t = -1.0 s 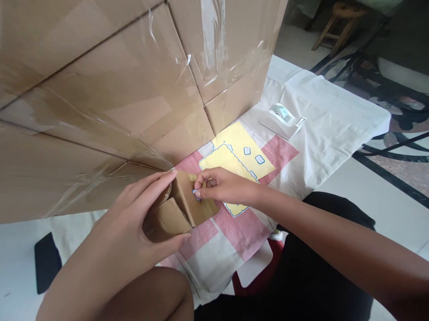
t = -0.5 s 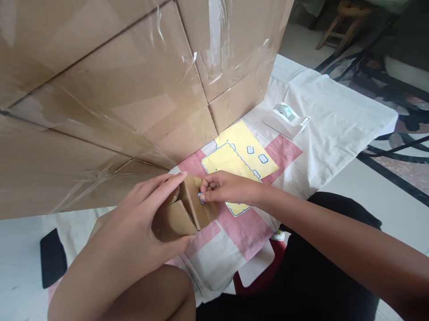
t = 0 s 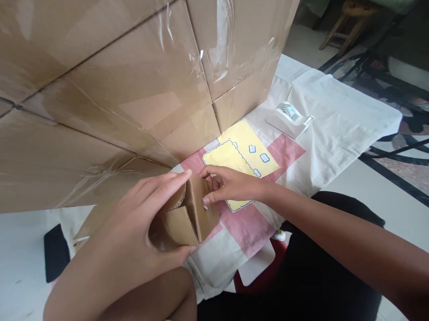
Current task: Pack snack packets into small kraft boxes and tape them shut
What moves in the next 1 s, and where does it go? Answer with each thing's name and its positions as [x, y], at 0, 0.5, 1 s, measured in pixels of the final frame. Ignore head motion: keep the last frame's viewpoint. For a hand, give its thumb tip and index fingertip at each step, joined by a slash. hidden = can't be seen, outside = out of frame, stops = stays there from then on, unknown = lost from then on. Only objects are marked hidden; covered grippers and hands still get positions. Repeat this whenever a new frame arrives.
small kraft box with folded flaps: [186, 214] [184, 226] [180, 226]
left hand: [185, 230]/[192, 175] [174, 247]/[184, 182] unknown
right hand: [201, 206]/[200, 188] [200, 220]/[213, 191] [195, 212]/[200, 194]

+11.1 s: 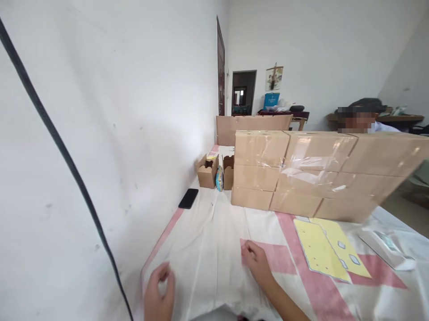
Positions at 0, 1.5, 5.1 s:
long kraft box with notched flaps: [207, 172] [208, 178] [278, 251]
yellow snack carton: [212, 156] [200, 164] [286, 228]
left hand: [169, 272]/[167, 267] [200, 176]/[195, 174] [247, 225]/[250, 212]
right hand: [243, 245]/[248, 258] [213, 184]/[217, 179] [311, 238]/[303, 220]

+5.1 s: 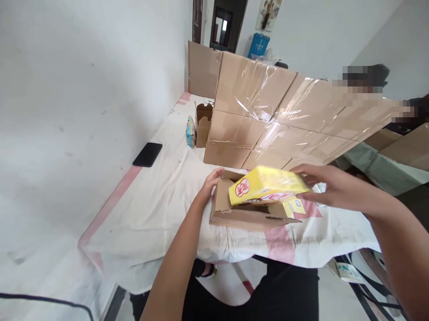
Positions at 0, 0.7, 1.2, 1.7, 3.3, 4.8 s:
long kraft box with notched flaps: [249, 205] [251, 205] [252, 204] [251, 208] [245, 209] [247, 226]
yellow snack carton: [267, 185] [249, 203] [248, 202] hidden [250, 200] [249, 207]
left hand: [222, 182]/[225, 170] [223, 185]/[228, 172] [225, 185]/[231, 174] [220, 177]/[224, 171] [129, 289]/[137, 275] [233, 234]/[230, 213]
right hand: [297, 195]/[286, 178] [273, 204]/[265, 200] [268, 203]/[262, 201] unknown

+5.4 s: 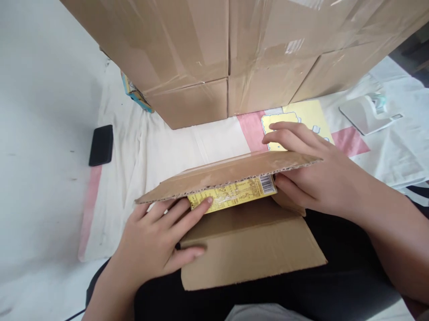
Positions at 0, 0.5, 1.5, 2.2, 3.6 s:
long kraft box with notched flaps: [231, 214] [238, 214] [252, 220] [246, 205] [230, 186]
yellow snack carton: [231, 193] [239, 193] [250, 210] [242, 201] hidden
left hand: [204, 247]/[208, 199] [197, 231]/[214, 206] [182, 257]/[188, 231] [208, 281]/[217, 208] [209, 207]/[214, 190]
right hand: [274, 172]/[268, 173] [279, 174]/[278, 173] [291, 170]/[284, 172] [278, 168]/[268, 167] [268, 213]/[269, 182]

